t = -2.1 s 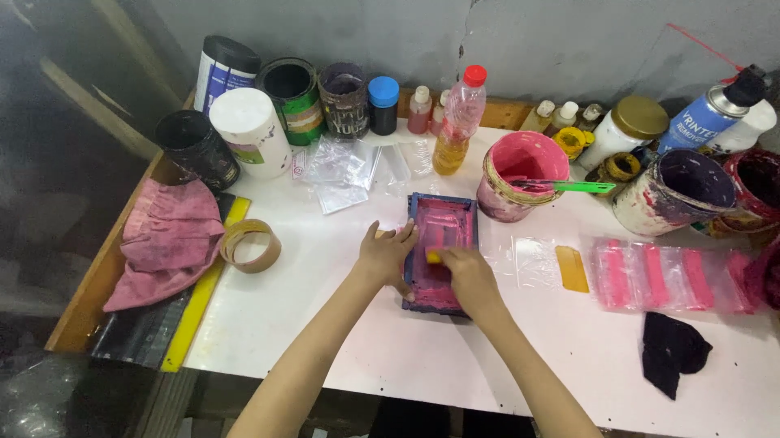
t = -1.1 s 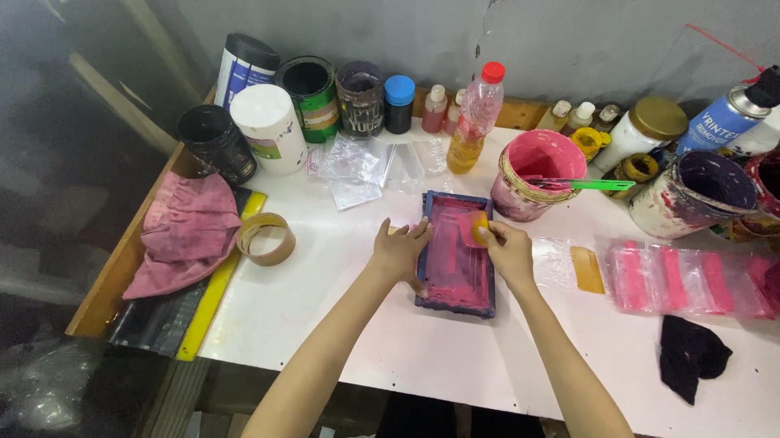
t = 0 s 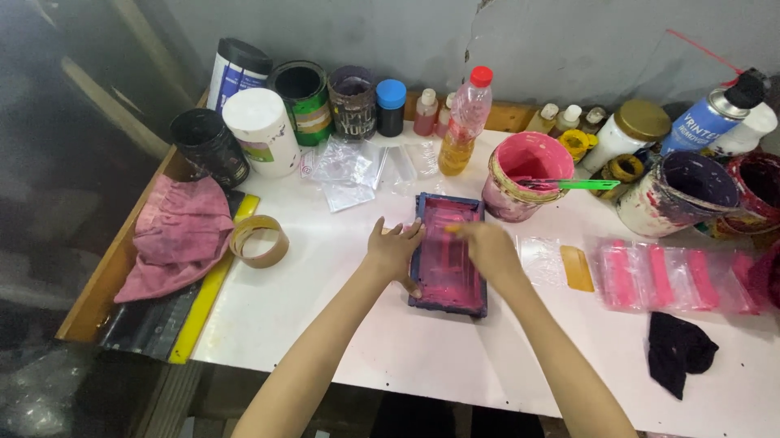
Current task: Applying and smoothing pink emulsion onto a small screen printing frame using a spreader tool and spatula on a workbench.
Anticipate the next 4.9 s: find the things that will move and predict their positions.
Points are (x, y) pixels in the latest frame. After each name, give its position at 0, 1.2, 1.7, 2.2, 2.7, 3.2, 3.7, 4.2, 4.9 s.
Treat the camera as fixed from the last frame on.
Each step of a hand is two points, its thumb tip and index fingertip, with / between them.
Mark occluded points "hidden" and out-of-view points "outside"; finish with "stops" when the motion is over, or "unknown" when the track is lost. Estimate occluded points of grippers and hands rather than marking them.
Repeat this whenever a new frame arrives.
yellow squeegee spreader: (453, 229) (441, 220) (439, 280) (443, 230) (441, 289) (441, 255) (442, 217) (442, 255) (437, 245)
right hand: (468, 234)/(456, 237) (453, 223)/(441, 218) (458, 289)/(444, 279) (455, 237)/(444, 229) (463, 292)/(450, 292) (456, 263)/(442, 255) (455, 218)/(441, 215) (461, 259)/(446, 257) (453, 253)/(440, 244)

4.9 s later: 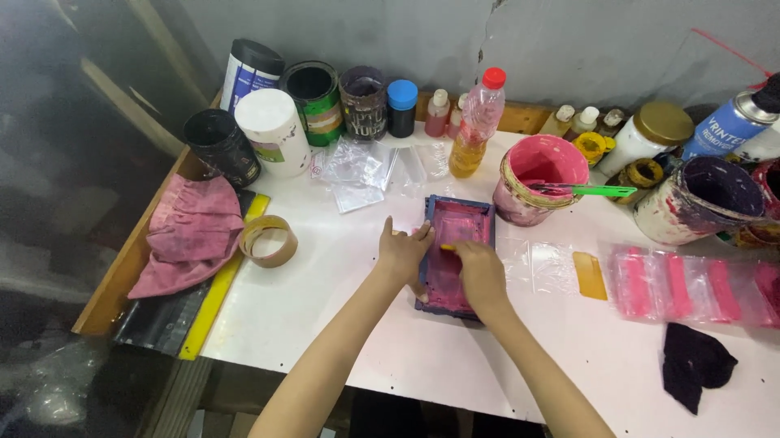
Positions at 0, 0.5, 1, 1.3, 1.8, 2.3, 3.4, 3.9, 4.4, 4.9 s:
yellow squeegee spreader: (447, 247) (452, 265) (450, 236) (446, 279) (458, 222) (450, 255) (451, 246) (455, 281) (457, 221) (457, 280)
left hand: (416, 295)/(433, 231) (407, 287)/(433, 231) (407, 288)/(434, 231) (409, 289)/(434, 231) (405, 269)/(431, 230) (400, 271)/(434, 231) (413, 258)/(438, 231) stops
right hand: (463, 255)/(449, 246) (467, 271)/(456, 269) (465, 245)/(452, 236) (467, 290)/(449, 275) (463, 226)/(457, 222) (468, 260)/(449, 250) (470, 255)/(450, 246) (472, 287)/(455, 284) (465, 223)/(457, 220) (469, 292)/(456, 278)

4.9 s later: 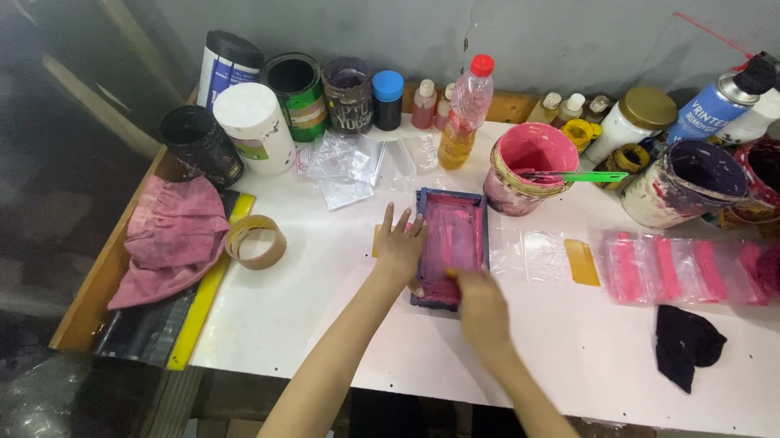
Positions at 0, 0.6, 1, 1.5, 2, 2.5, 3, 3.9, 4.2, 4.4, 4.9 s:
yellow squeegee spreader: (452, 273) (455, 211) (456, 236) (463, 274) (451, 217) (450, 227) (447, 228) (448, 224) (446, 262) (447, 253) (456, 228)
left hand: (408, 248)/(430, 223) (405, 251)/(429, 222) (406, 249)/(429, 223) (408, 247)/(429, 224) (409, 246)/(429, 224) (410, 246)/(431, 223) (408, 248)/(430, 222) (409, 247)/(434, 222) (428, 292)/(430, 225) (433, 247)/(412, 218) (445, 311)/(419, 265)
right hand: (465, 284)/(451, 271) (458, 216)/(453, 210) (467, 249)/(461, 238) (471, 290)/(466, 280) (450, 219)/(445, 212) (458, 229)/(451, 226) (457, 234)/(447, 226) (459, 229)/(447, 224) (468, 271)/(448, 258) (456, 255)/(442, 252) (461, 233)/(453, 230)

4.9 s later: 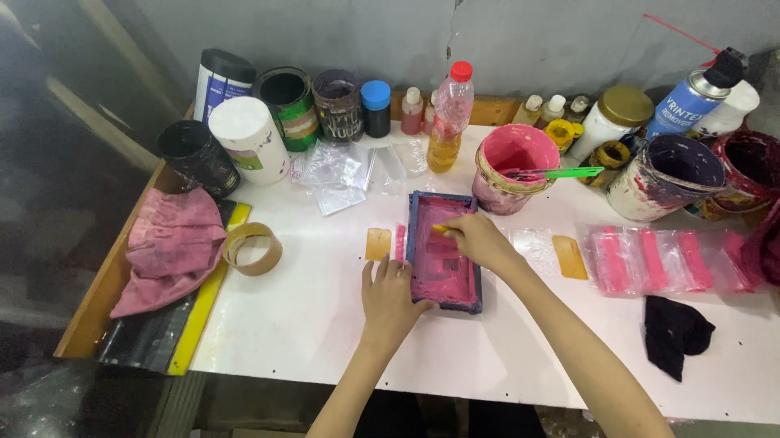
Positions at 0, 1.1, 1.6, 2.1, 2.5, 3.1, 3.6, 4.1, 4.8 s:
yellow squeegee spreader: (441, 229) (439, 217) (441, 281) (436, 222) (440, 271) (435, 226) (434, 283) (435, 297) (442, 298)
left hand: (433, 309)/(407, 266) (431, 310)/(411, 275) (430, 310)/(417, 272) (435, 311)/(416, 268) (433, 308)/(415, 262) (432, 307)/(414, 263) (431, 309)/(414, 273) (425, 310)/(410, 272) (412, 256)/(402, 254)
right hand: (446, 233)/(439, 231) (444, 221)/(436, 216) (458, 283)/(441, 278) (449, 229)/(436, 223) (454, 269)/(438, 267) (447, 229)/(435, 222) (451, 292)/(434, 282) (450, 302)/(439, 299) (494, 247)/(485, 240)

